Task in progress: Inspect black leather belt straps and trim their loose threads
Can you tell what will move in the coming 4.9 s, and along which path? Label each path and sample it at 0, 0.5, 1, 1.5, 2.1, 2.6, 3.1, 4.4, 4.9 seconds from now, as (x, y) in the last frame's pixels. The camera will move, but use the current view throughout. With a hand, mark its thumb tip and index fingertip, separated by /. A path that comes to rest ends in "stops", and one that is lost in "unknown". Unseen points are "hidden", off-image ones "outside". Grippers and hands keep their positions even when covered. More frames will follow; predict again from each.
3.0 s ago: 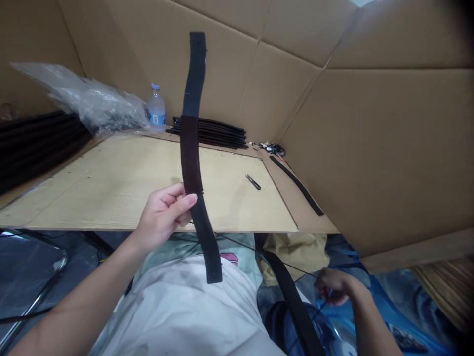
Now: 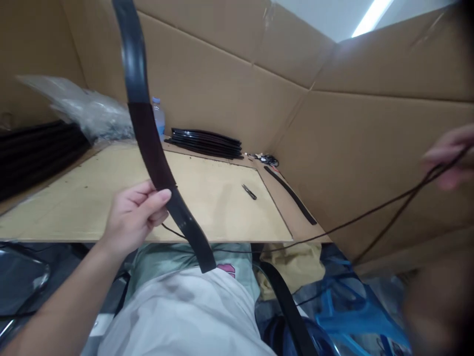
black curved strap with brown wrapping: (150, 146) (188, 189) (183, 183) (180, 191) (181, 189) (181, 197) (176, 204) (190, 193) (197, 194)
thin dark brown cord: (311, 238) (190, 228) (191, 236) (193, 239) (193, 239) (194, 240) hidden (196, 238) (195, 239)
left hand: (169, 195)/(169, 196) (191, 200)/(188, 208) (199, 202)/(192, 210) (204, 212)/(202, 209) (205, 215)/(205, 216) (206, 225)/(209, 221) (204, 227)/(204, 223) (206, 215)/(208, 220) (208, 218)/(212, 213)

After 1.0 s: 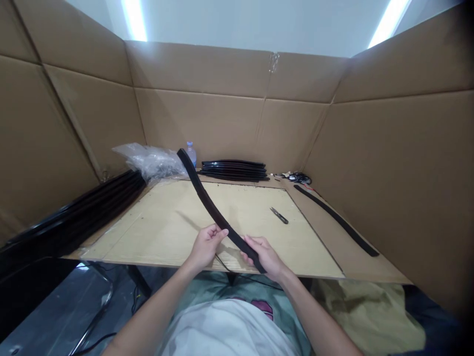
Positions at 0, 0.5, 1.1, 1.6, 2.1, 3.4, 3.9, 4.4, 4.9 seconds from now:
black curved strap with brown wrapping: (213, 212) (211, 219) (211, 217) (211, 225) (208, 232) (219, 221) (226, 221) (232, 226) (234, 227)
left hand: (228, 230)/(222, 237) (233, 239)/(231, 235) (234, 242)/(235, 243) (236, 253)/(238, 248) (234, 255)/(234, 250) (235, 242)/(238, 248) (237, 245)/(241, 240) (239, 246)/(237, 257) (240, 244)/(240, 255)
right hand: (245, 237)/(236, 245) (240, 256)/(237, 250) (237, 254)/(238, 248) (239, 254)/(235, 250) (239, 261)/(231, 248) (242, 244)/(230, 239) (237, 254)/(236, 236) (242, 250)/(248, 247) (243, 237)/(248, 249)

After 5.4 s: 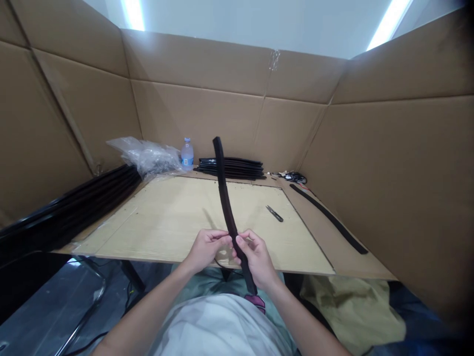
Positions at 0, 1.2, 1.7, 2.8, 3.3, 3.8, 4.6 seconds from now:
black curved strap with brown wrapping: (228, 216) (225, 220) (226, 222) (229, 226) (229, 221) (232, 219) (223, 211)
right hand: (239, 237)/(240, 241) (230, 249)/(237, 248) (239, 237)/(240, 250) (229, 254)/(234, 250) (239, 237)/(240, 247) (241, 234)/(239, 243) (235, 243)/(238, 241)

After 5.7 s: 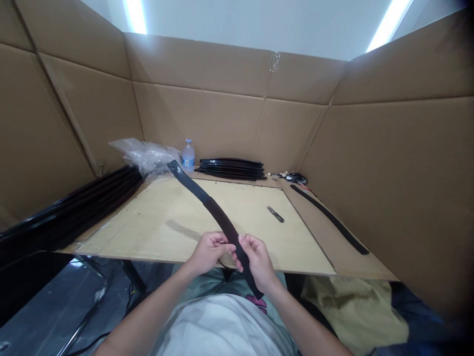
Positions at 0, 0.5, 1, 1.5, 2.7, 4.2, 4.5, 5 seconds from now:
black curved strap with brown wrapping: (224, 222) (225, 220) (226, 219) (227, 220) (229, 221) (233, 218) (224, 216) (225, 219)
right hand: (241, 238)/(240, 250) (241, 240)/(243, 249) (240, 240)/(241, 249) (240, 240)/(231, 242) (238, 241)/(233, 228) (242, 239)/(242, 241) (237, 243)/(236, 237) (232, 251)/(237, 233)

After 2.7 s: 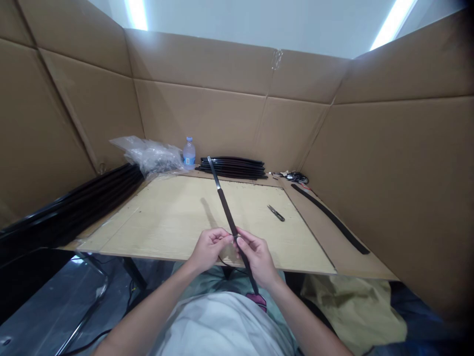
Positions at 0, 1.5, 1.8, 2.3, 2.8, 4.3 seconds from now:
left hand: (233, 238)/(232, 245) (233, 238)/(235, 241) (236, 241)/(237, 238) (236, 244)/(241, 238) (236, 244)/(239, 243) (233, 245)/(232, 248)
right hand: (239, 239)/(234, 227) (243, 237)/(243, 240) (238, 241)/(237, 236) (233, 249)/(238, 231) (231, 249)/(230, 235) (238, 244)/(233, 235)

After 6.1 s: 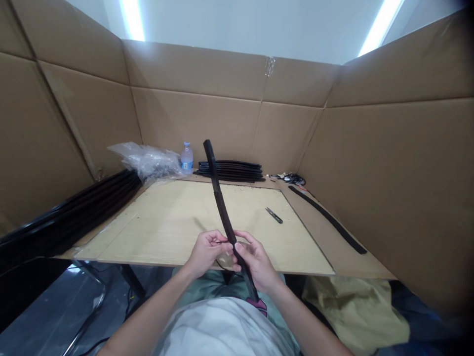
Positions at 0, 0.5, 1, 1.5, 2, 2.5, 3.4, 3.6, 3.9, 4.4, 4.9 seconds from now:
black curved strap with brown wrapping: (225, 219) (221, 220) (226, 225) (223, 225) (228, 229) (219, 216) (221, 220) (222, 222) (227, 224) (225, 215) (220, 218)
left hand: (233, 247)/(225, 245) (232, 251)/(231, 247) (232, 247)/(226, 253) (231, 246)/(226, 247) (231, 250)/(223, 256) (231, 250)/(227, 242) (231, 250)/(225, 245) (232, 250)/(223, 249) (233, 248)/(225, 252) (235, 249)/(231, 246) (236, 251)/(236, 247)
right hand: (237, 246)/(233, 234) (229, 254)/(233, 254) (239, 243)/(240, 253) (232, 252)/(236, 240) (230, 259)/(240, 251) (233, 253)/(237, 231) (232, 254)/(234, 238) (229, 260)/(233, 247) (231, 256)/(242, 250) (233, 249)/(241, 249) (227, 259)/(235, 247)

